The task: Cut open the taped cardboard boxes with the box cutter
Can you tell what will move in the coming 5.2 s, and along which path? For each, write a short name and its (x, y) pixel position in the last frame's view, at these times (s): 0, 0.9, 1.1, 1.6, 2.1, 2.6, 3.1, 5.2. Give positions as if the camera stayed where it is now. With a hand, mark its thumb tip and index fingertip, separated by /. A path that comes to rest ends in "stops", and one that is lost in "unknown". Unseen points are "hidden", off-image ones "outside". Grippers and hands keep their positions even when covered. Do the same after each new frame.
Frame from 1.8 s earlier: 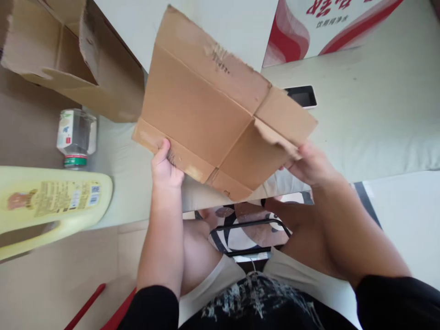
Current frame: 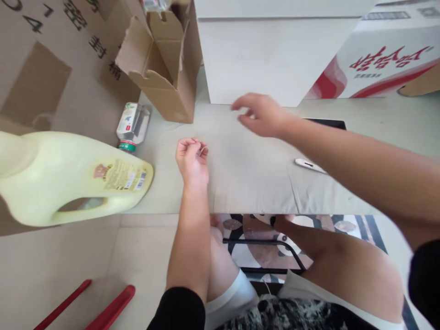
small taped cardboard box with dark markings: (162, 72) (268, 160) (279, 159) (270, 165) (262, 128) (283, 127) (258, 148) hidden
white box cutter: (311, 166) (311, 166) (311, 166) (311, 166) (311, 166) (311, 166) (311, 166) (370, 209)
left hand: (201, 143)/(191, 146) (184, 144)/(222, 142) (231, 149)/(253, 150) (254, 142)/(258, 135) unknown
right hand: (244, 120)/(236, 111) (319, 171)/(331, 167) (332, 170)/(360, 144) (345, 180)/(329, 167) (329, 166)/(301, 159) (334, 191)/(325, 160) (328, 177)/(315, 160) (334, 188)/(346, 194)

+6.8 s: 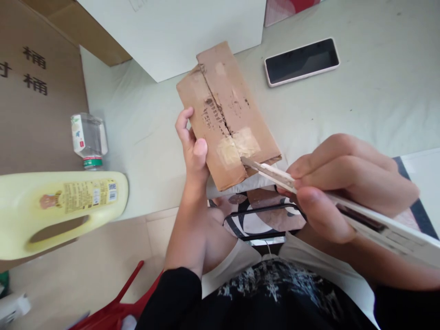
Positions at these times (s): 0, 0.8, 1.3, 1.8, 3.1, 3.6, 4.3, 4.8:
small taped cardboard box with dark markings: (227, 117) (228, 118) (193, 98) (220, 100) (214, 121) (241, 162) (213, 94) outside
white box cutter: (347, 211) (316, 138) (308, 120) (289, 125) stops
left hand: (200, 143)/(191, 111) (223, 201)/(198, 129) (154, 140)/(119, 130) unknown

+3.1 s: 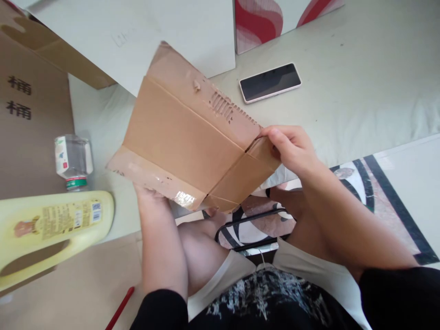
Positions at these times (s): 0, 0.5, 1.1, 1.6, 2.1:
small taped cardboard box with dark markings: (196, 138) (227, 173) (196, 112) outside outside
right hand: (265, 129)/(259, 147) (265, 143)/(255, 131) (276, 136)/(273, 136) outside unknown

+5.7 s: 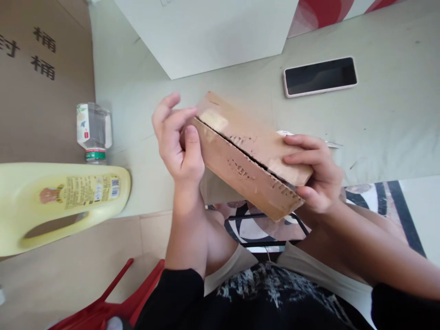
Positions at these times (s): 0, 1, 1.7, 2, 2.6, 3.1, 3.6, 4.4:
small cardboard box with clear tape: (247, 158) (228, 95) (254, 137) (260, 135) (255, 140) stops
right hand: (291, 191)/(284, 164) (282, 175)/(270, 138) (278, 186)/(266, 158) (276, 193)/(272, 158) (271, 188)/(277, 155) (276, 178)/(279, 155) (276, 177)/(277, 159) (276, 176)/(270, 162)

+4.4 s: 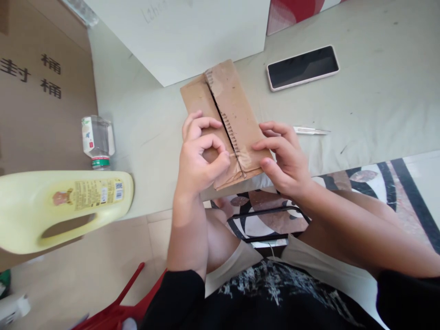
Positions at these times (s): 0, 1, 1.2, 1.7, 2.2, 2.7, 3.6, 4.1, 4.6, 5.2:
white box cutter: (304, 130) (304, 130) (304, 130) (304, 130) (304, 130) (304, 130) (304, 130) (288, 125) (324, 117) (310, 132)
left hand: (227, 152)/(221, 158) (235, 160)/(218, 152) (234, 155)/(217, 150) (230, 150)/(215, 149) (230, 154)/(215, 148) (229, 154)/(214, 148) (229, 154)/(209, 148) (222, 152)/(211, 148) (222, 158)/(212, 147) (230, 161)/(214, 141)
right hand: (259, 164)/(252, 152) (256, 165)/(241, 158) (257, 166)/(240, 158) (258, 167)/(236, 166) (259, 166)/(235, 165) (259, 164)/(234, 161) (282, 151)/(261, 142) (285, 129)/(288, 125) (372, 139)/(368, 90) (287, 148)/(305, 129)

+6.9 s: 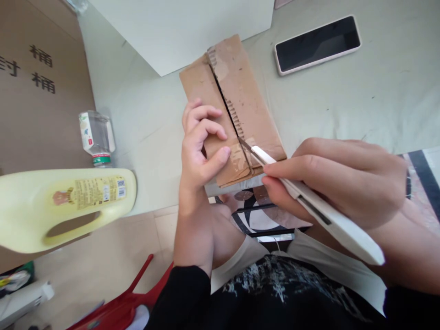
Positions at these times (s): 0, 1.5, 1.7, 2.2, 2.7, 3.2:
white box cutter: (316, 204) (259, 212) (255, 208) (252, 203) (261, 213) (267, 215)
right hand: (268, 172)/(273, 184) (259, 193)/(246, 190) (253, 192)/(241, 189) (255, 187)/(242, 193) (254, 191)/(245, 189) (257, 191)/(249, 188)

